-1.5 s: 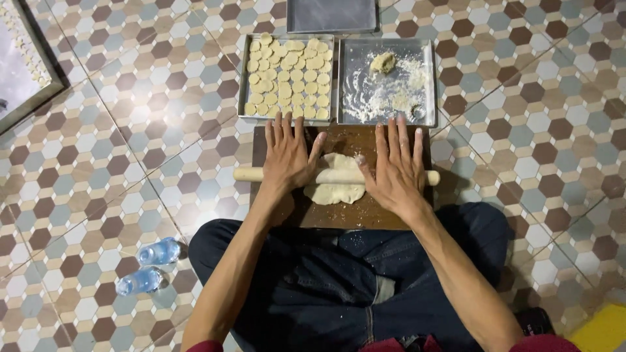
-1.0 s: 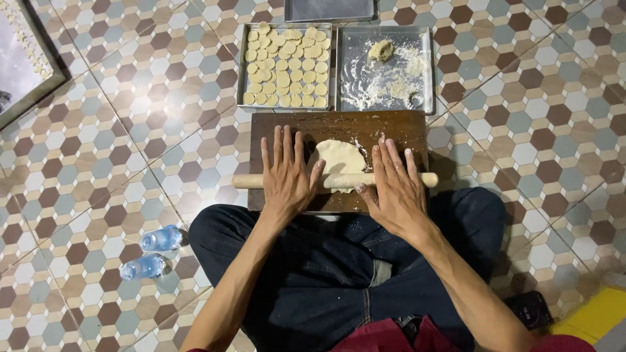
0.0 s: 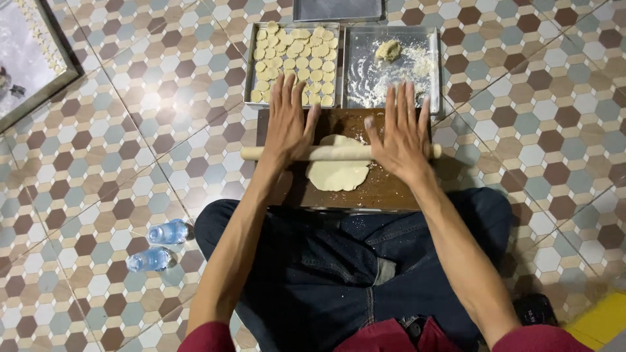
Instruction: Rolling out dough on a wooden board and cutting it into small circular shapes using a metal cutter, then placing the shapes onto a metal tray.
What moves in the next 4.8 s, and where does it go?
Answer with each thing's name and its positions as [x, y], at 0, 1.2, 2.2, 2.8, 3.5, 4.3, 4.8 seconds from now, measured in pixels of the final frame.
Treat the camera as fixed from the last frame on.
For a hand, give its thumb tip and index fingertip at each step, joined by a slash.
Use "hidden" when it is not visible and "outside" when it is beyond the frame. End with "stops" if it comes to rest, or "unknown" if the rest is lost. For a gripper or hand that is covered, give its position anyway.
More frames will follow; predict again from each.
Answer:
wooden rolling pin: [340, 153] [336, 150] [336, 204] [340, 151] [335, 143] [341, 181] [347, 210]
left hand: [317, 103]/[303, 83] [312, 90]/[303, 91] [316, 190]/[302, 162] [317, 103]/[310, 78] [307, 68]/[300, 65] [321, 143]/[305, 132] [322, 223]/[315, 194]
right hand: [369, 119]/[392, 86] [364, 106]/[386, 77] [359, 224]/[381, 183] [369, 107]/[396, 71] [367, 79]/[396, 45] [371, 160]/[389, 131] [380, 225]/[389, 188]

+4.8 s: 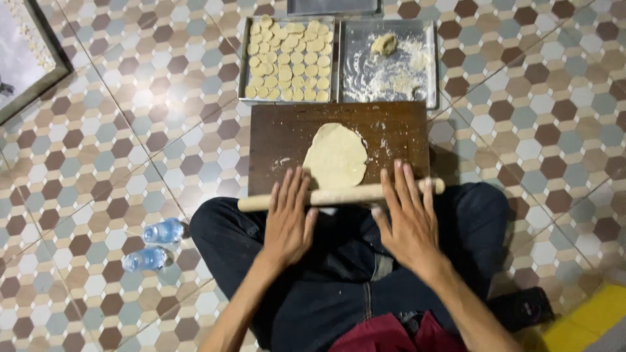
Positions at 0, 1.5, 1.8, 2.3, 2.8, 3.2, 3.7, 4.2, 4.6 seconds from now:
wooden rolling pin: [341, 195] [334, 171] [336, 187] [337, 169] [333, 123] [334, 151] [337, 173] [342, 191] [338, 144]
left hand: [315, 208]/[308, 179] [313, 153]/[285, 122] [313, 191]/[289, 157] [310, 152]/[290, 121] [299, 66]/[286, 55] [311, 120]/[281, 92] [312, 158]/[290, 125] [316, 186]/[296, 152] [309, 104]/[286, 72]
right hand: [375, 209]/[384, 172] [370, 146]/[390, 116] [369, 191]/[390, 153] [377, 144]/[397, 112] [374, 44]/[401, 7] [376, 102]/[403, 71] [383, 148]/[400, 117] [387, 177]/[401, 145] [385, 93]/[409, 56]

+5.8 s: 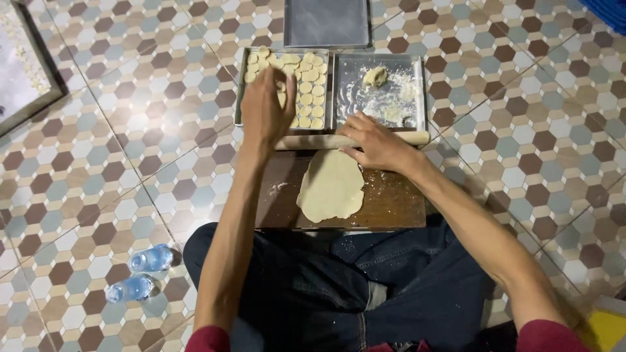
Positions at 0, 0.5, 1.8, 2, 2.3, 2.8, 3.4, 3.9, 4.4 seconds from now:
wooden rolling pin: [342, 142] [368, 68] [430, 154] stops
flattened dough sheet: [332, 186] [328, 185] [337, 190] [338, 201] [336, 199] [343, 195] [353, 127] [331, 175] [336, 174]
left hand: [291, 76]/[284, 83] [324, 193]/[295, 179] [324, 189]/[318, 182] [323, 187]/[320, 179] [325, 191]/[321, 186] [343, 199]/[339, 192] [338, 128]/[340, 125] [314, 207]/[314, 200] [327, 189]/[325, 164]
right hand: [342, 149]/[339, 135] [396, 101]/[391, 91] [378, 157]/[367, 126] [339, 187]/[307, 169] [334, 181]/[321, 174] [355, 190]/[342, 184] [362, 127]/[356, 123] [339, 210]/[338, 196] [444, 141]/[453, 137]

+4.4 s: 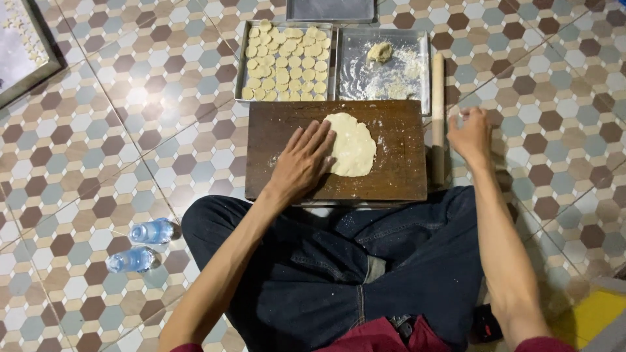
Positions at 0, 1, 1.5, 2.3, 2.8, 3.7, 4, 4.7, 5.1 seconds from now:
wooden rolling pin: [438, 118] [370, 74] [339, 113] [336, 103] [337, 99] [351, 104] [352, 101] [473, 34] [460, 100]
left hand: [335, 156]/[333, 131] [328, 60]/[322, 59] [346, 56]/[337, 58] [356, 67]/[335, 70] [350, 71]/[334, 67] [364, 170]/[354, 135] [367, 168]/[353, 138] [377, 160]/[369, 132] [370, 158]/[365, 124]
right hand: [453, 118]/[462, 115] [403, 122]/[406, 100] [363, 126]/[364, 122] [370, 102]/[400, 81] [370, 104]/[391, 90] [377, 123]/[379, 119] [381, 109]/[388, 111] [463, 83]/[466, 89] [450, 131]/[460, 138]

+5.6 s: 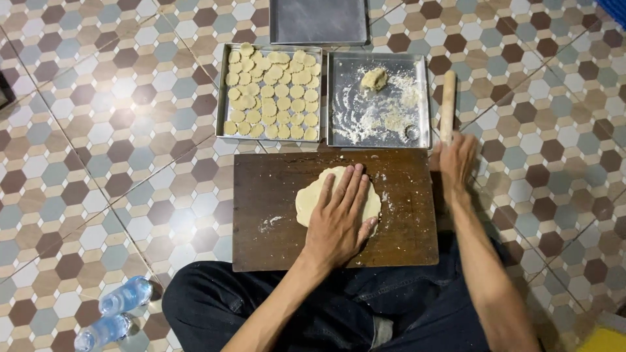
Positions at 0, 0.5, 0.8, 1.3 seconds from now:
wooden rolling pin: [446, 127] [429, 100] stops
left hand: [378, 218]/[366, 177] [379, 203]/[363, 163] [382, 203]/[367, 164] [381, 203]/[366, 167]
right hand: [438, 143]/[453, 137] [371, 130]/[366, 119] [366, 128]/[354, 127] [352, 131]/[330, 129]

